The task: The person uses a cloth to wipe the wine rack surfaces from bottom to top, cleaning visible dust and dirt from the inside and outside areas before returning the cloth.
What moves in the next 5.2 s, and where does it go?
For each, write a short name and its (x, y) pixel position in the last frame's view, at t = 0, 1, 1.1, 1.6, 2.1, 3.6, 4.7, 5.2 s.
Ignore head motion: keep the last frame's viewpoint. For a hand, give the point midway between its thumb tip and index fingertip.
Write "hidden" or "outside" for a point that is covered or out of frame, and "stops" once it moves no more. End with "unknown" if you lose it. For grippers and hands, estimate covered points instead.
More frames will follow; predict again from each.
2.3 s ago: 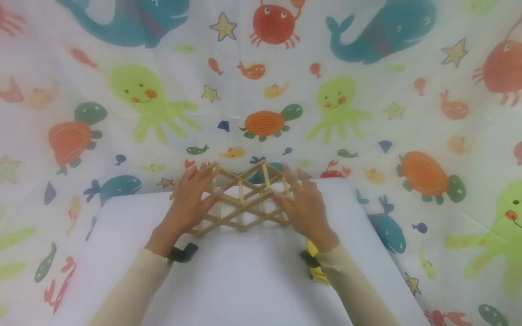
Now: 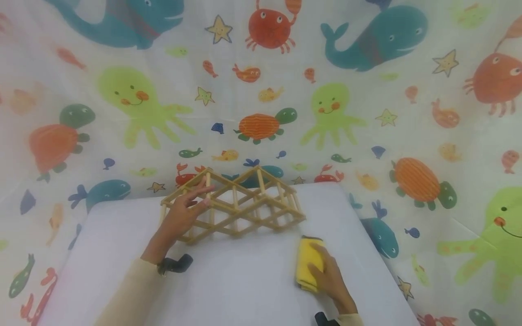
yellow cloth with dark edge: (310, 264) (304, 230) (301, 225) (274, 212) (285, 216) (256, 215) (237, 234) (244, 229)
left hand: (208, 194) (207, 191) (207, 191) (207, 191) (206, 191) (206, 189) (177, 184) (201, 172)
right hand: (306, 255) (299, 229) (296, 224) (270, 207) (281, 209) (250, 212) (231, 229) (238, 225)

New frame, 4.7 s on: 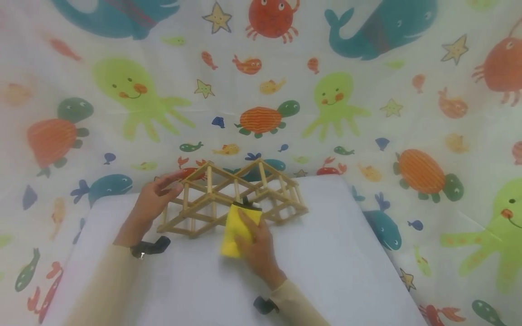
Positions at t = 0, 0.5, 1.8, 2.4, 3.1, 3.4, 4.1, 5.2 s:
yellow cloth with dark edge: (241, 230) (247, 225) (224, 219) (229, 219) (206, 227) (204, 228) (189, 242) (211, 234)
left hand: (178, 180) (202, 168) (205, 167) stops
right hand: (234, 225) (241, 221) (218, 214) (222, 214) (196, 223) (196, 225) (180, 235) (200, 227)

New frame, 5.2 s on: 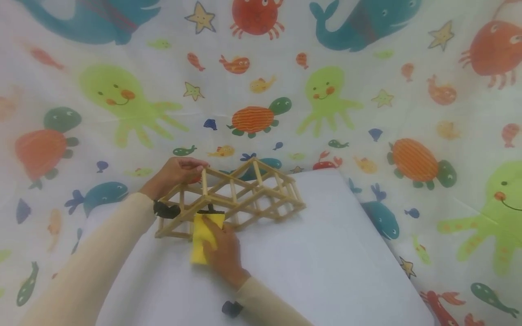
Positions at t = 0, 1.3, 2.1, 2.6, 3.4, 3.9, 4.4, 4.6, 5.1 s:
yellow cloth with dark edge: (208, 236) (229, 233) (231, 247) (253, 233) (283, 220) (277, 226) (283, 220) (289, 217) (293, 217)
right hand: (197, 230) (221, 231) (223, 240) (246, 226) (279, 216) (269, 221) (281, 215) (285, 212) (290, 212)

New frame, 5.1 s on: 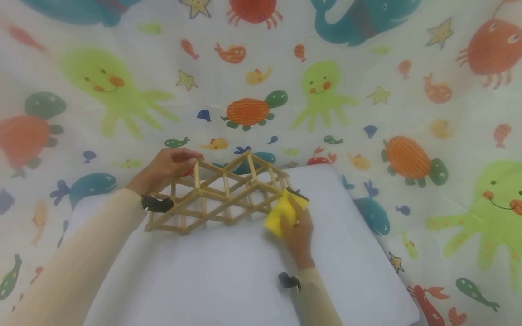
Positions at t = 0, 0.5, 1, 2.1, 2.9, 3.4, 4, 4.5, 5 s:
yellow cloth with dark edge: (286, 212) (287, 211) (293, 216) (285, 228) (281, 230) (278, 231) (262, 227) stops
right hand: (283, 207) (284, 206) (292, 209) (283, 219) (280, 221) (276, 221) (260, 217) (259, 217) (258, 221)

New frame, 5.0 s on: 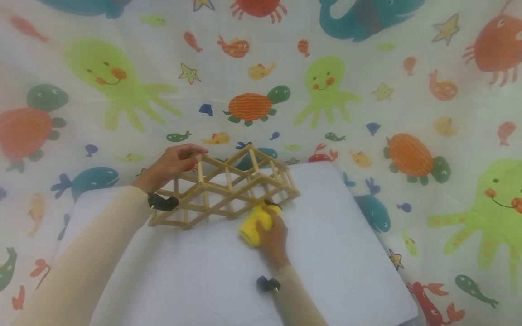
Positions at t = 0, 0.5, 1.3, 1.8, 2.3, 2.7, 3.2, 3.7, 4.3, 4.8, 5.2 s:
yellow cloth with dark edge: (259, 224) (258, 222) (236, 231) (229, 232) (224, 237) (217, 233) (216, 234) (216, 234) (236, 219) (232, 217) (227, 216)
right hand: (257, 216) (255, 215) (234, 223) (226, 225) (219, 228) (214, 225) (212, 226) (214, 226) (232, 214) (231, 211) (224, 212)

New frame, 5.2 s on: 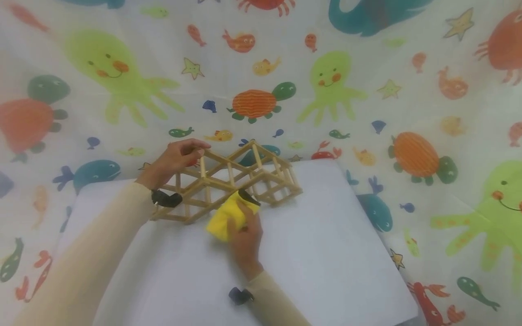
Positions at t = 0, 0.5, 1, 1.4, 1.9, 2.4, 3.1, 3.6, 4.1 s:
yellow cloth with dark edge: (232, 216) (218, 221) (202, 224) (195, 220) (193, 221) (187, 224) (198, 233) (182, 228) (173, 233)
right hand: (228, 212) (214, 217) (197, 219) (190, 212) (189, 214) (183, 219) (192, 227) (176, 222) (167, 227)

